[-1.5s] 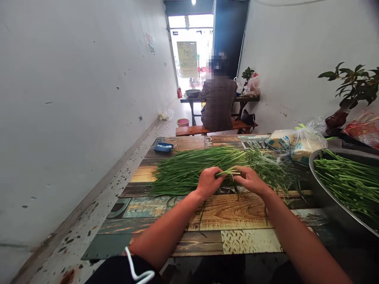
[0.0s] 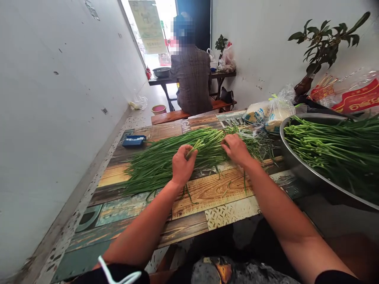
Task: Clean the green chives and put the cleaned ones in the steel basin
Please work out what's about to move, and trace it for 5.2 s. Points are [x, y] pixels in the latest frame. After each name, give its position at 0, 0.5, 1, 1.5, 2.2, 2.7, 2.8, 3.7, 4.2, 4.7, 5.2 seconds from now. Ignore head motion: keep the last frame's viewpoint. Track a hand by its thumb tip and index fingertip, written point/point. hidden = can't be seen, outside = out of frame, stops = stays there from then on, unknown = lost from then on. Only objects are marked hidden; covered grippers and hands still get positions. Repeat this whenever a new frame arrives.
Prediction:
small bunch of green chives: [189, 153] [197, 160] [193, 155] [194, 156] [194, 156] [195, 157] [195, 157] [189, 153] [186, 152] [153, 145] [189, 144]
left hand: [195, 150]/[193, 150] [205, 157]/[209, 158] [203, 154]/[203, 160] [204, 155]/[198, 164] [205, 155]/[197, 165] [205, 156]/[202, 161] [205, 155]/[202, 161] [199, 150]/[198, 159] [194, 147]/[197, 149] [149, 129]/[162, 137] [189, 141]/[187, 125]
right hand: [222, 144]/[221, 145] [213, 147]/[213, 146] [220, 138]/[222, 146] [210, 154]/[210, 150] [219, 139]/[213, 140] [211, 148]/[214, 153] [210, 148]/[213, 154] [229, 139]/[225, 136] [216, 144]/[216, 146] [187, 162]/[183, 149] [186, 148]/[178, 130]

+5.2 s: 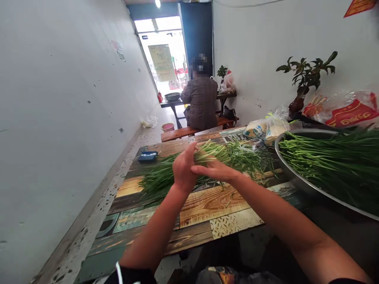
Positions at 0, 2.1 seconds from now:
left hand: [195, 155]/[194, 143] [190, 158]/[205, 157]
right hand: [194, 160]/[187, 147] [188, 189]/[178, 171]

